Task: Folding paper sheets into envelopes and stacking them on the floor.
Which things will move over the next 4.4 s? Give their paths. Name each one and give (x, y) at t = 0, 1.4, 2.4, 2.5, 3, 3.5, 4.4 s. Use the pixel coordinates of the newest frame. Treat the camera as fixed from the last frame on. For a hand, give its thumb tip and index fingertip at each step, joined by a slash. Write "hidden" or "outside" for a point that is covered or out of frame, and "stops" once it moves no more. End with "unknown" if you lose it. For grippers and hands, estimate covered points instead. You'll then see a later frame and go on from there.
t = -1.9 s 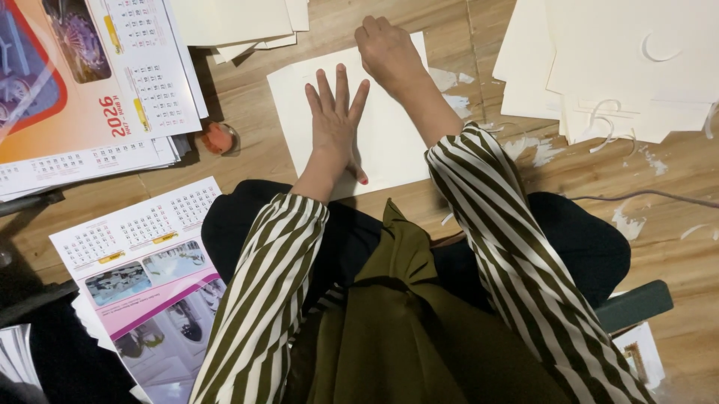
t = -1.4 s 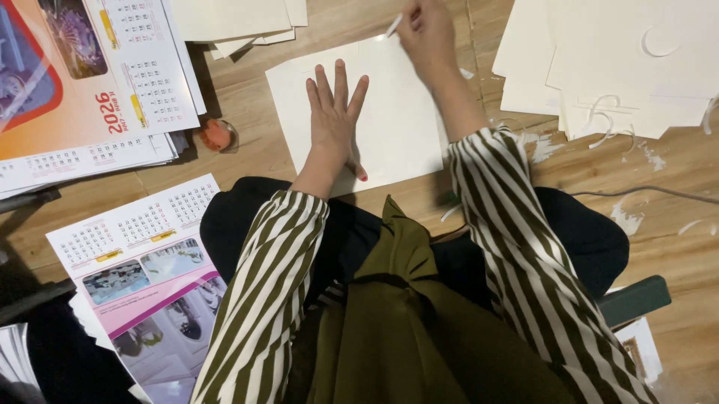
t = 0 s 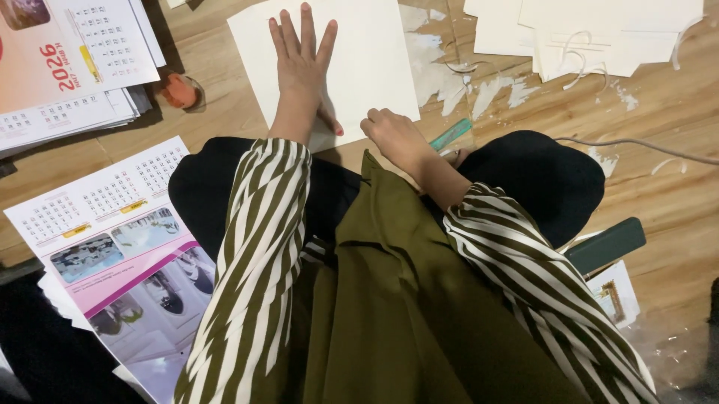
cream paper envelope: (328, 65) (329, 62) (324, 62) (325, 62) (324, 61) (320, 59) (310, 73)
left hand: (333, 132)/(329, 19) (334, 127)/(329, 17) (333, 126)/(325, 15) (332, 128)/(326, 15) (332, 129)/(322, 15) (331, 130)/(318, 17) (328, 83)/(311, 32)
right hand: (378, 135)/(374, 132) (378, 130)/(378, 126) (396, 95)/(394, 97) (379, 135)/(366, 128) (541, 21)/(533, 22) (444, 16)/(398, 43) (303, 46)/outside

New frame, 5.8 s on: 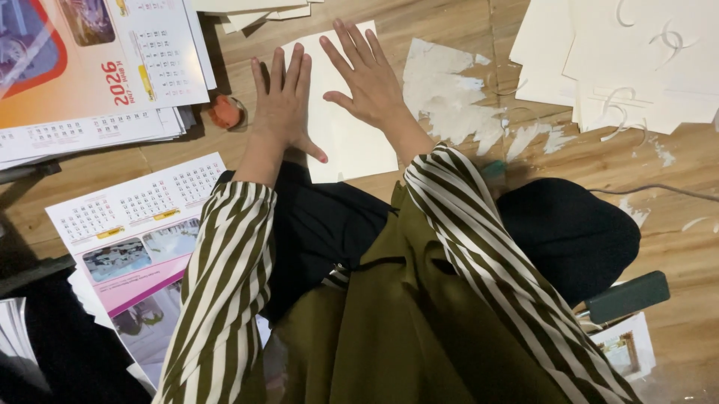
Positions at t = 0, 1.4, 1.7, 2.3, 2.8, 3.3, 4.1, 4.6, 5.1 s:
cream paper envelope: (334, 104) (327, 114) (331, 124) (358, 148) (401, 252) (544, 401) (558, 277) (446, 128) outside
left hand: (322, 162)/(302, 55) (299, 116)/(295, 105) (336, 158)/(342, 124) (394, 215)/(392, 192) (384, 181)/(370, 158) (390, 362)/(390, 314) (336, 197)/(348, 188) (319, 106)/(321, 88) outside
right hand: (318, 95)/(321, 39) (379, 201)/(393, 150) (396, 161)/(409, 140) (395, 154)/(408, 134) (406, 214)/(417, 193) outside (670, 203)/(652, 204) (528, 124)/(532, 116) (493, 79)/(505, 67)

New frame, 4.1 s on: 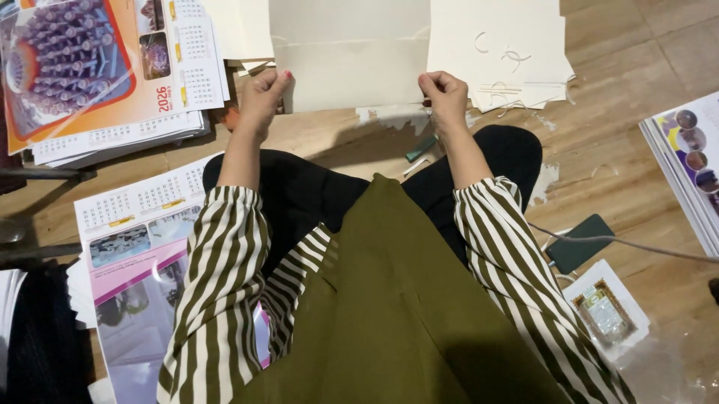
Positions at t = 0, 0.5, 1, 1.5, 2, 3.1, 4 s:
cream paper envelope: (351, 54) (338, 75) (216, 0) outside stops
left hand: (287, 74)/(294, 80) (289, 103)/(290, 98) (227, 65)/(216, 69) (280, 102)/(279, 98) stops
right hand: (421, 78)/(419, 83) (397, 108)/(400, 108) (379, 98)/(386, 96) (434, 55)/(456, 47) (460, 55)/(459, 59) (441, 86)/(462, 55) (447, 84)/(461, 68)

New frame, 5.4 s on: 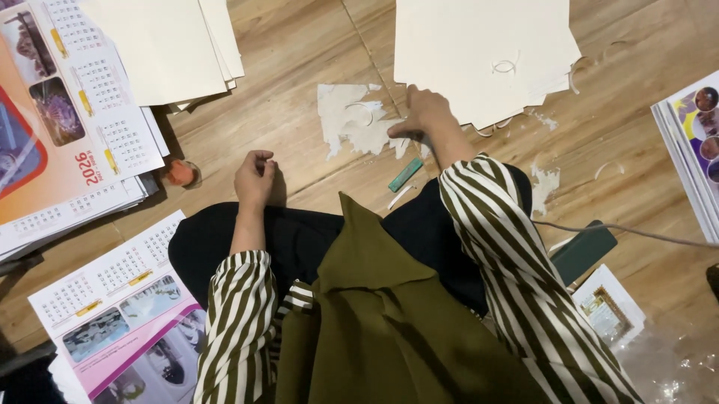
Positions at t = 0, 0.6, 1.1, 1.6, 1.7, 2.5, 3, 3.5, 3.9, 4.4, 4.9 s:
bunch of cream envelope sheets: hidden hidden hidden hidden hidden (502, 35) (502, 35) (501, 31) (501, 31) (490, 29) outside
thin white paper strip: hidden hidden (365, 102) (515, 35) hidden hidden hidden hidden hidden hidden hidden
right hand: (390, 138)/(413, 106) (596, 37)/(580, 38) (362, 116)/(383, 93) (503, 22)/(504, 20) (555, 34)/(554, 40) (440, 83)/(467, 67) (439, 94)/(457, 77) (443, 87)/(465, 69) (445, 86)/(464, 71) (458, 76)/(460, 76) (438, 37)/(442, 26)

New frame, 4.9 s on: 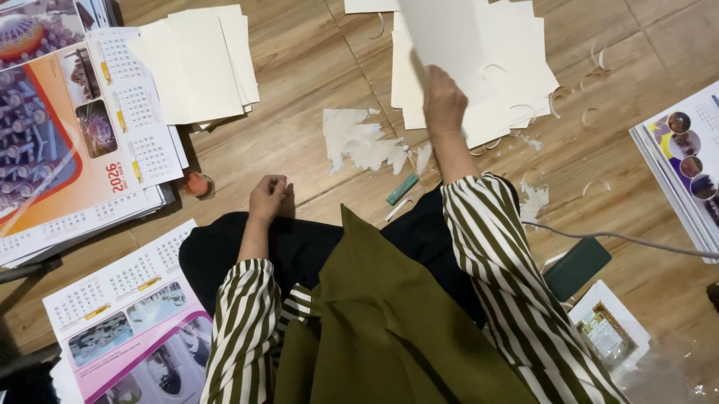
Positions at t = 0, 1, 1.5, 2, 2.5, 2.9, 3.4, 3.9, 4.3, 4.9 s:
bunch of cream envelope sheets: (447, 39) (308, 139) (310, 150) (322, 164) (323, 162) (323, 158) (326, 155) (325, 158) (329, 158) (310, 166)
left hand: (281, 184)/(284, 181) (304, 184)/(289, 178) (260, 162)/(252, 152) (293, 191)/(259, 170) (304, 190)/(265, 171) (302, 186)/(287, 167) (334, 183)/(328, 172) (333, 161)/(334, 168) (337, 170)/(332, 179) (303, 172)/(295, 178)
right hand: (428, 75)/(431, 66) (324, 196)/(318, 188) (364, 157)/(370, 138) (370, 151)/(376, 129) (362, 156)/(379, 122) (372, 149)/(379, 124) (381, 140)/(384, 143) (344, 155)/(337, 149) (344, 165)/(346, 157) (338, 161)/(336, 143)

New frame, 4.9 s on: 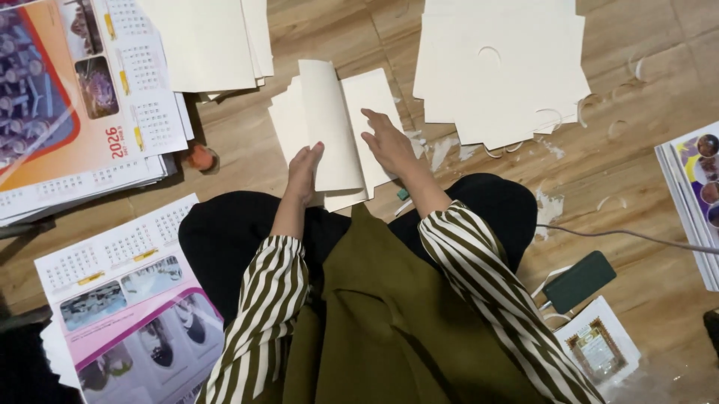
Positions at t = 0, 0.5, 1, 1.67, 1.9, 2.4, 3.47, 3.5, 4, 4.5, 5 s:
left hand: (325, 139)/(313, 143) (329, 155)/(322, 159) (328, 153)/(320, 161) (332, 139)/(333, 150) (336, 138)/(336, 147) (335, 134)/(336, 145) (333, 135)/(334, 140) stops
right hand: (365, 132)/(364, 111) (329, 131)/(337, 99) (329, 133)/(336, 100) (338, 130)/(349, 112) (336, 143)/(349, 119) (331, 148)/(348, 121) (336, 147)/(349, 128) (336, 146)/(348, 128) (342, 149)/(346, 133) (337, 152)/(348, 130) (345, 142)/(349, 131)

